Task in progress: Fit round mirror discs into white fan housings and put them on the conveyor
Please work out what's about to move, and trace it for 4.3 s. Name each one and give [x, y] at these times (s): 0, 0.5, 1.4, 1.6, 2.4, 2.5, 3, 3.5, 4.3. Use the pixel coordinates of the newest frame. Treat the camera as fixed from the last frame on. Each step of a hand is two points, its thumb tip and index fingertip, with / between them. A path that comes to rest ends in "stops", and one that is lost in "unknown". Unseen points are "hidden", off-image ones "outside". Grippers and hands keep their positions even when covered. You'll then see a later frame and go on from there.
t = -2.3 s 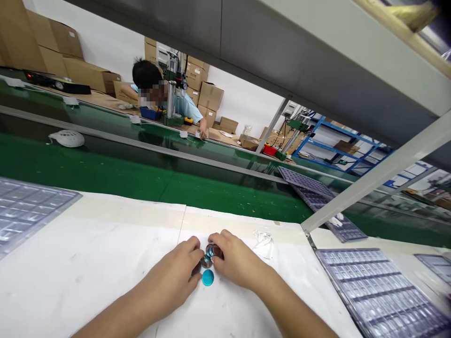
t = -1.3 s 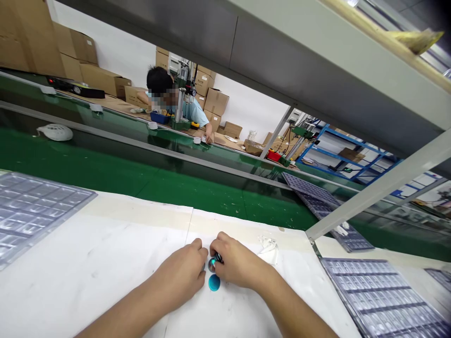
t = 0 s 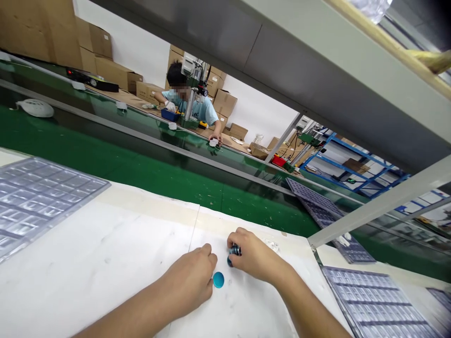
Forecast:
bunch of round mirror discs: [234, 252] [234, 260] [217, 279] [219, 280] [199, 281] [199, 283] [229, 266] stops
white fan housing: hidden hidden [384, 298] [384, 298] [384, 298] [384, 298] [384, 298] [414, 298] [236, 244]
left hand: [202, 277]/[206, 285] [201, 280]/[207, 285] [197, 285]/[207, 279] [197, 286]/[206, 284] [204, 244]/[199, 247] [204, 245]/[199, 247] [220, 311]/[235, 247] [225, 282]/[235, 262] [211, 226]/[223, 231]
right hand: [235, 259]/[229, 255] [236, 269]/[227, 263] [224, 289]/[213, 280] [226, 287]/[216, 282] [190, 309]/[190, 276] [197, 298]/[191, 281] [259, 256]/[253, 245] [402, 289]/[414, 292] [239, 247]/[236, 226]

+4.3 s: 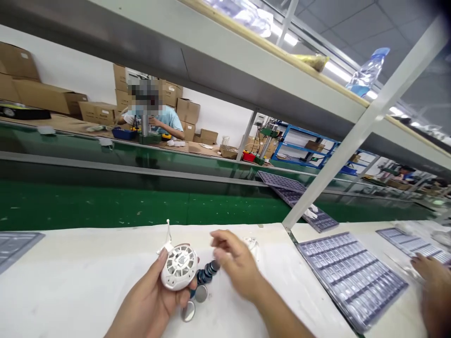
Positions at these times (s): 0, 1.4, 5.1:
white fan housing: [180, 267] [184, 277] [224, 228]
left hand: [171, 249]/[191, 248] [189, 262]/[194, 253] unknown
right hand: [210, 259]/[205, 238] [203, 283]/[188, 285] [235, 230]/[221, 244]

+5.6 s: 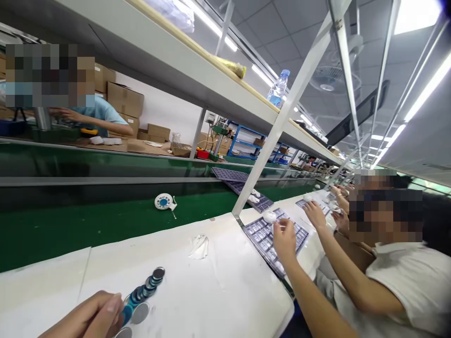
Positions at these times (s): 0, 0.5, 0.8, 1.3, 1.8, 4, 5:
white fan housing: [270, 217] [264, 245] [116, 323] [86, 310] [118, 304] [47, 194] [47, 194]
white fan housing: hidden [266, 222] [266, 222] [266, 222] [266, 222] [266, 217] [89, 305]
blue round mirror disc: hidden hidden hidden [149, 282] [129, 312] hidden hidden
right hand: [272, 221]/[272, 223] [258, 237]/[276, 231] outside/[151, 255] [160, 276]/[152, 286] [135, 310]/[132, 313] [259, 213]/[270, 210] [153, 279]/[144, 291]

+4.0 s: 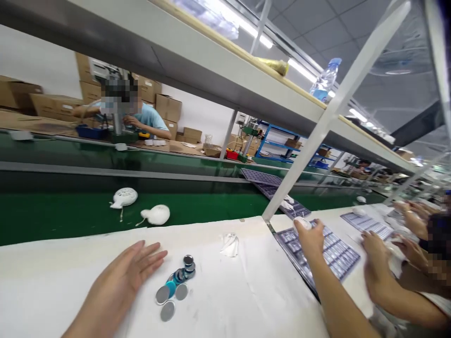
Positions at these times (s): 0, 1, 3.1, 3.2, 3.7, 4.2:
white fan housing: [303, 224] [152, 269] [143, 236] [154, 224] [137, 174] [137, 174]
white fan housing: hidden [296, 237] [314, 233] [296, 233] [142, 266] [150, 272]
left hand: [147, 243]/[150, 240] [149, 256]/[164, 256] [132, 238]/[150, 235] [145, 241]/[154, 238] [135, 255]/[152, 258] [144, 256]/[158, 277]
right hand: [294, 219]/[306, 218] [192, 262]/[185, 271] [307, 227]/[318, 224] [291, 230]/[308, 224] [194, 262]/[174, 262] [189, 271]/[191, 282]

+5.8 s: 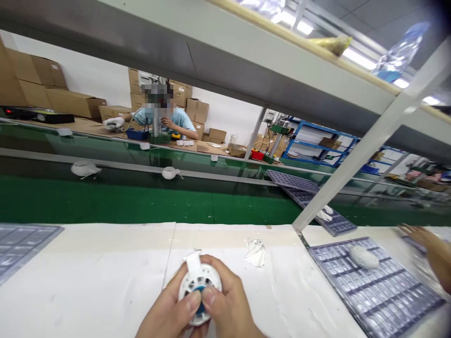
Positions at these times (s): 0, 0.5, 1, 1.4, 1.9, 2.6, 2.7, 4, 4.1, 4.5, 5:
white fan housing: [200, 289] [144, 224] [105, 180] stops
white fan housing: [364, 256] [372, 253] [291, 258] [166, 265] [173, 270] [191, 279] [192, 291] [174, 197] stops
white fan housing: hidden hidden hidden hidden hidden hidden hidden hidden [377, 276] [375, 268] [182, 278]
blue round mirror disc: [200, 299] [178, 235] [164, 193] [156, 169] hidden hidden hidden hidden hidden hidden hidden
blue round mirror disc: hidden hidden hidden hidden [209, 275] [199, 281] [199, 295] [172, 194] hidden hidden hidden
right hand: [199, 292]/[187, 267] [355, 245]/[374, 244] unknown

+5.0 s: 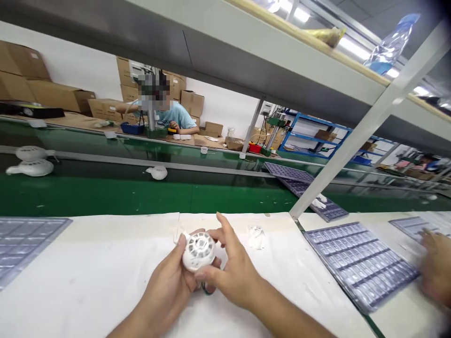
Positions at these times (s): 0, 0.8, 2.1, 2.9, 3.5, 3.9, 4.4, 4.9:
bunch of round mirror discs: [209, 286] [209, 286] [209, 286] [209, 286] [220, 284] [226, 283] [212, 279] [212, 279]
white fan housing: [199, 252] [194, 247] [207, 264] [187, 171] stops
white fan housing: hidden hidden hidden hidden [349, 237] [348, 233] [197, 248] [193, 249]
blue round mirror disc: hidden [223, 252] [205, 275] hidden hidden [178, 168] hidden hidden
left hand: [190, 233]/[207, 233] [193, 234]/[204, 239] [210, 269]/[209, 248] [185, 230]/[188, 232] [230, 287]/[241, 273] [232, 291]/[235, 256] [190, 235]/[206, 235] [189, 232]/[201, 247]
right hand: [209, 264]/[225, 215] [227, 250]/[222, 262] [215, 276]/[198, 254] [226, 231]/[221, 240] [348, 237]/[359, 237] [343, 227]/[361, 227] [210, 257]/[205, 229] [228, 270]/[226, 275]

